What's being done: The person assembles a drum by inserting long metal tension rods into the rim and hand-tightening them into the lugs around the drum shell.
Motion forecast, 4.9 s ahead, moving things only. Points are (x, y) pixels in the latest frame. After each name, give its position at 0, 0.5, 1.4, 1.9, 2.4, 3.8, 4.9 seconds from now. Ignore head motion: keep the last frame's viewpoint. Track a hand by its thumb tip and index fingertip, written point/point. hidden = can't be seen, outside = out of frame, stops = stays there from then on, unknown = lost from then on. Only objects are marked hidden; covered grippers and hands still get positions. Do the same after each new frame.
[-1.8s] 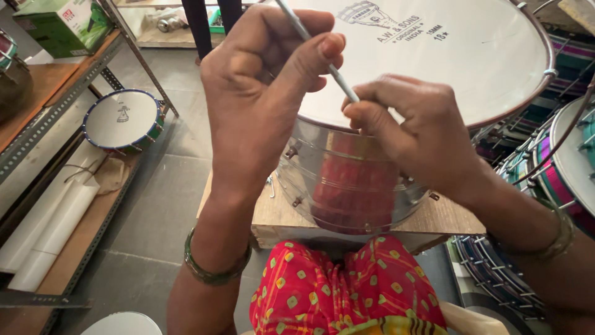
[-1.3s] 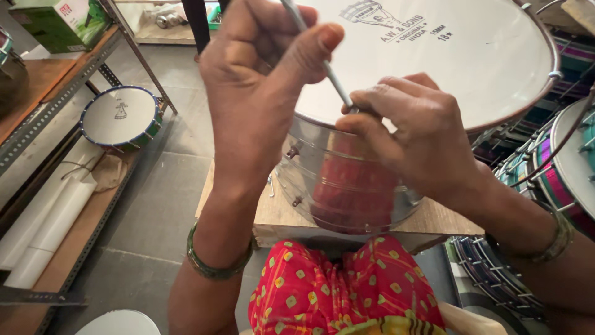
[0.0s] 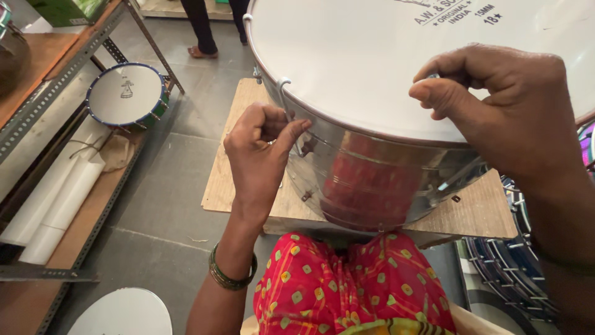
large steel drum with white head: (400, 93) (400, 93) (400, 93) (400, 93) (403, 88) (399, 88) (426, 87)
hooked metal tension rod: (289, 115) (292, 115) (302, 128) (301, 124) (301, 124) (301, 124) hidden
small metal nut: (432, 77) (434, 79) (442, 82) (444, 69) hidden hidden (393, 200)
left hand: (306, 121)/(287, 124) (310, 120)/(290, 125) (318, 139)/(298, 140) (316, 142)/(294, 130) (249, 84)/(251, 80) (275, 143)/(271, 123) (466, 132)/(450, 115)
right hand: (417, 84)/(423, 79) (421, 84)/(426, 79) (426, 88)/(433, 82) (434, 72)/(438, 67) outside (529, 105)/(509, 108) (406, 201)/(394, 197)

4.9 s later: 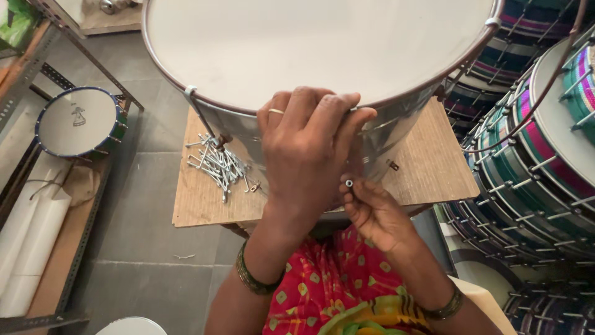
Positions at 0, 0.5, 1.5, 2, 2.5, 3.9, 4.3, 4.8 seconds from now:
large steel drum with white head: (321, 74) (317, 56) (310, 58) (310, 63) (314, 56) (323, 58) stops
right hand: (360, 182)/(349, 181) (350, 169)/(335, 163) (355, 178)/(340, 172) (360, 179)/(343, 175) (359, 168)/(347, 176) (362, 172)/(356, 186) (359, 170)/(353, 187) (354, 177)/(345, 185)

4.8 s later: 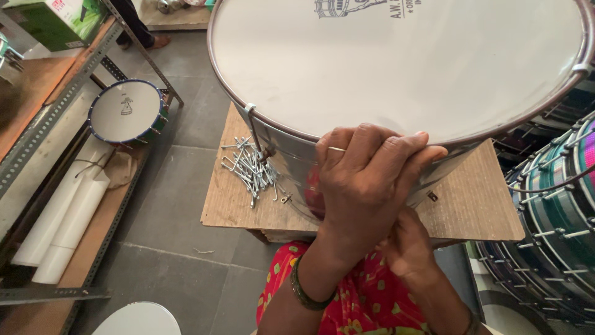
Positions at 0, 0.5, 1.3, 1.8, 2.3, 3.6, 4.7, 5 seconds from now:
large steel drum with white head: (390, 93) (384, 95) (370, 93) (374, 96) (389, 90) stops
right hand: (393, 205)/(382, 212) (390, 205)/(410, 201) (403, 200)/(429, 190) (396, 204)/(422, 194) (421, 189)/(409, 186) (402, 196)/(403, 213) stops

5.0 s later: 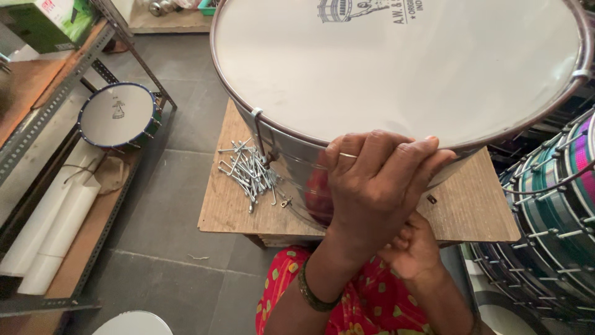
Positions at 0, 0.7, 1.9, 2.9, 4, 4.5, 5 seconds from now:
large steel drum with white head: (392, 98) (390, 93) (408, 101) (403, 128) (389, 109) (396, 101) (397, 103)
left hand: (446, 152)/(431, 141) (450, 154)/(432, 144) (453, 161)/(436, 150) (436, 177)/(419, 158) (293, 183)/(286, 172) (450, 248)/(424, 197) (463, 235)/(462, 210)
right hand: (404, 203)/(404, 219) (405, 206)/(406, 218) (400, 200)/(401, 221) (426, 198)/(405, 206) (399, 233)/(442, 183) (542, 149)/(507, 129) (503, 182)/(487, 170)

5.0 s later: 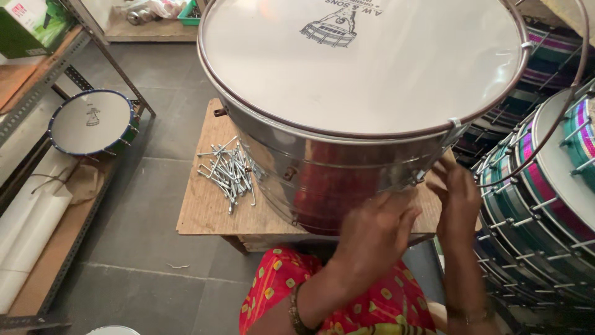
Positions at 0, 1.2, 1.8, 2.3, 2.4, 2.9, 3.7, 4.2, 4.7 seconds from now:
left hand: (416, 211)/(415, 190) (453, 120)/(448, 128) (480, 119)/(454, 123) (480, 123)/(454, 126) stops
right hand: (456, 171)/(444, 162) (424, 186)/(406, 170) (425, 182)/(403, 169) (426, 192)/(402, 179) (425, 185)/(402, 173) (407, 188)/(424, 185) (412, 194)/(421, 177) (417, 193)/(413, 194) (410, 191)/(401, 175)

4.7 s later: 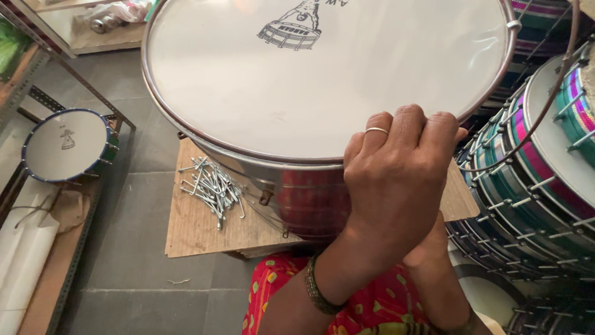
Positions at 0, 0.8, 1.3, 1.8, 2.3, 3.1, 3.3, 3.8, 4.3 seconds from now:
large steel drum with white head: (324, 104) (335, 106) (338, 106) (344, 94) (348, 103) (341, 92) stops
hooked metal tension rod: hidden hidden hidden hidden hidden (225, 209) (225, 209) (235, 203) (245, 225)
left hand: (461, 131)/(435, 142) (457, 131)/(436, 134) (187, 167)/(177, 158) (191, 124)/(191, 115) (238, 188)/(233, 183) (243, 232)/(235, 226) (241, 222)/(233, 220) (247, 214)/(243, 214) (229, 226)/(234, 225)
right hand: (400, 195)/(390, 177) (417, 186)/(400, 173) (378, 220)/(379, 207) (341, 237)/(370, 196) (366, 215)/(439, 173) (400, 214)/(399, 205) (371, 249)/(368, 240) (345, 263)/(338, 256) (311, 252)/(310, 231)

